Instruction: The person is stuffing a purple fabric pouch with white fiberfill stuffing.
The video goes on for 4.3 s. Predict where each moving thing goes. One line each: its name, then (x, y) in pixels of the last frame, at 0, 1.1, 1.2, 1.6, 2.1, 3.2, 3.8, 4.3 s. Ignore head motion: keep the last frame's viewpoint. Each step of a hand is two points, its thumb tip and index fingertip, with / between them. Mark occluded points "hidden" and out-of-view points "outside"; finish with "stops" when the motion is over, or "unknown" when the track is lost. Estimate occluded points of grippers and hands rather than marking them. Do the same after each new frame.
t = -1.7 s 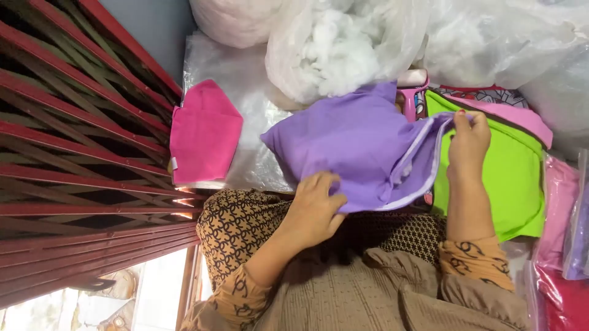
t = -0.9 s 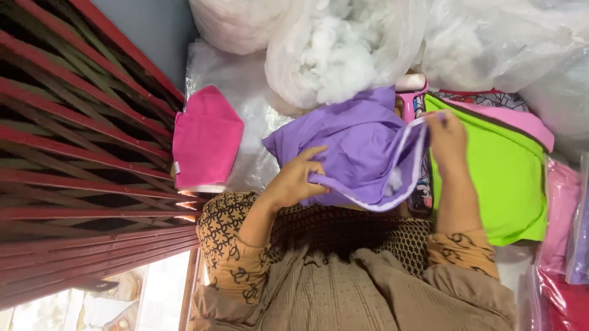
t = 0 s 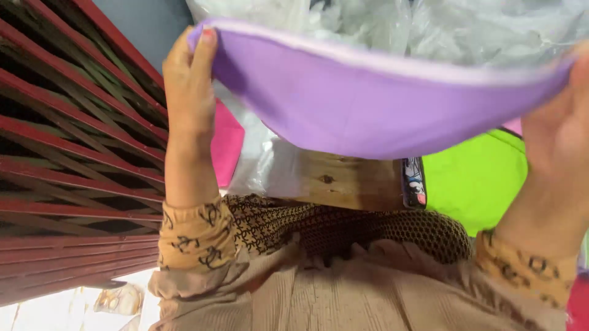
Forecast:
purple fabric pouch: (368, 101) (346, 157) (333, 143) (313, 155) (313, 158) (325, 148) (318, 153) (325, 145)
open plastic bag of white fiberfill: (341, 20) (341, 20) (341, 20) (341, 20) (341, 20) (337, 30) stops
left hand: (210, 31)/(224, 51) (292, 138)/(287, 133) (278, 112)/(274, 105) (314, 149)/(306, 134) (320, 136)/(311, 128) (279, 82)/(264, 66) (325, 131)/(319, 118) (327, 148)/(321, 134)
right hand: (586, 60)/(548, 15) (337, 155)/(338, 146) (361, 127)/(356, 120) (340, 150)/(350, 136) (333, 134)/(341, 122) (369, 64)/(400, 49) (338, 126)/(343, 113) (340, 147)/(345, 135)

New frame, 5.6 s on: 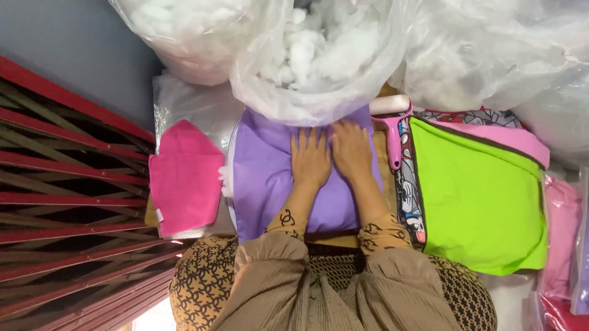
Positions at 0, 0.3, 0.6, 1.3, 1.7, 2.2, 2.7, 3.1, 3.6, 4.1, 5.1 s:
purple fabric pouch: (304, 175) (302, 173) (300, 169) (309, 181) (326, 206) (419, 228) (328, 165) (332, 166) (313, 172) (316, 182) (315, 175)
left hand: (328, 148)/(324, 132) (332, 152)/(330, 137) (253, 172)/(220, 163) (264, 195)/(275, 198) (229, 178)/(232, 137) (284, 137)/(293, 136) (270, 190)/(270, 190) (288, 189)/(290, 191) (312, 214)/(311, 207) (306, 163)/(300, 145) (285, 153)/(274, 137)
right hand: (332, 135)/(330, 123) (333, 137)/(335, 124) (256, 147)/(250, 136) (268, 237)/(257, 229) (370, 207)/(365, 198) outside/(584, 153) (431, 162)/(435, 155) (453, 153)/(455, 140) (321, 189)/(318, 170) (321, 160)/(329, 140) (310, 166)/(316, 146)

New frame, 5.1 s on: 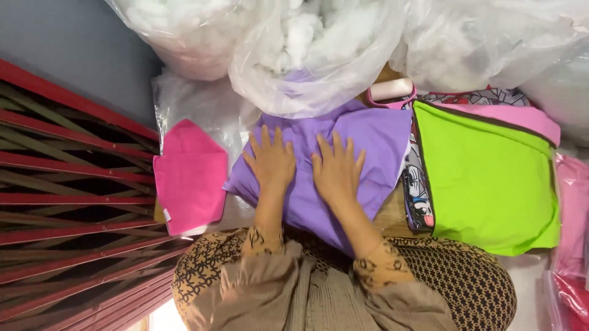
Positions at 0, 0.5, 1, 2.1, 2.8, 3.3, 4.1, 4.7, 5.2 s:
purple fabric pouch: (320, 165) (315, 161) (318, 169) (325, 169) (315, 166) (311, 158) (318, 172) (304, 178) (315, 159)
left hand: (289, 145)/(277, 130) (294, 166)/(277, 148) (301, 159)/(291, 156) (305, 162)/(295, 142) (314, 133)/(312, 119) (305, 126)/(300, 115) (349, 255)/(357, 216) (273, 197)/(286, 191) (176, 167)/(166, 138)
right hand: (314, 157)/(320, 137) (308, 170)/(314, 149) (326, 167)/(323, 160) (319, 189)/(317, 169) (323, 143)/(326, 127) (318, 139)/(317, 122) (388, 204)/(382, 191) (417, 179)/(421, 158) (458, 98)/(458, 88)

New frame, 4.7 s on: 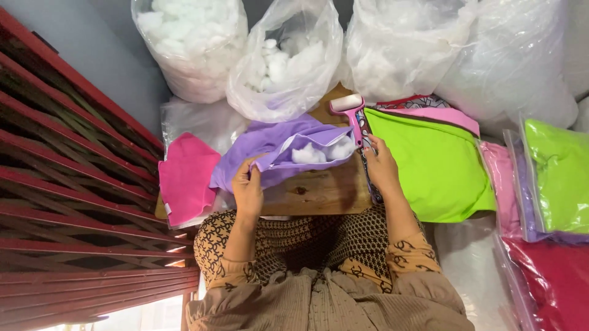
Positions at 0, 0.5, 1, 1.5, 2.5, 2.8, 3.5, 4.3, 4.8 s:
purple fabric pouch: (281, 152) (282, 115) (320, 127) (300, 151) (295, 158) (294, 155) (295, 155) (294, 154) (294, 150)
left hand: (257, 164)/(266, 157) (188, 118)/(187, 84) (197, 106)/(206, 102) (254, 196)/(253, 191) (290, 163)/(283, 146) (289, 151)/(282, 137) (283, 153)/(277, 153) (281, 187)/(265, 179) (257, 201)/(252, 196)
right hand: (367, 151)/(369, 137) (372, 77)/(370, 70) (404, 39)/(408, 40) (383, 151)/(383, 150) (301, 149)/(299, 130) (299, 139)/(300, 126) (312, 146)/(315, 141) (339, 168)/(334, 147) (364, 115)/(362, 109)

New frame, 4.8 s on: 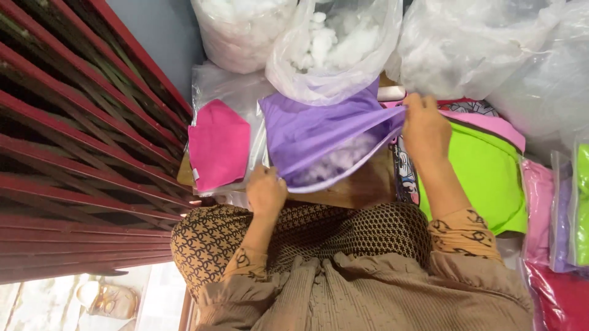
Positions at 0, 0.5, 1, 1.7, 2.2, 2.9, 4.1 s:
purple fabric pouch: (327, 136) (344, 66) (345, 105) (334, 133) (321, 141) (323, 141) (318, 142)
left hand: (278, 181)/(275, 175) (256, 55)/(248, 24) (258, 50)/(245, 55) (260, 125)/(261, 130) (266, 147)/(258, 145) (317, 129)/(307, 114) (304, 133)/(294, 116)
right hand: (409, 112)/(408, 106) (480, 9)/(476, 14) (446, 55)/(442, 42) (420, 135)/(422, 117) (372, 133)/(377, 128) (331, 121)/(343, 101) (331, 120)/(341, 107)

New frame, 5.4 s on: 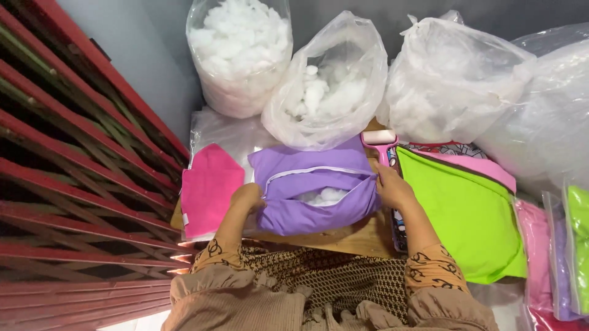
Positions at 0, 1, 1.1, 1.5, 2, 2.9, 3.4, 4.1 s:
purple fabric pouch: (315, 186) (329, 184) (323, 167) (340, 181) (321, 181) (320, 195) (322, 189) (317, 187)
left hand: (265, 207)/(261, 200) (225, 132)/(224, 141) (231, 135)/(228, 146) (196, 162)/(200, 161) (275, 163)/(273, 165) (316, 186)/(311, 176) (306, 198)/(298, 185) (325, 221)/(318, 222)
right hand: (373, 178)/(369, 163) (454, 131)/(451, 136) (444, 131)/(441, 132) (510, 141)/(507, 146) (377, 150)/(378, 149) (324, 176)/(325, 163) (338, 186)/(343, 173) (349, 229)/(344, 224)

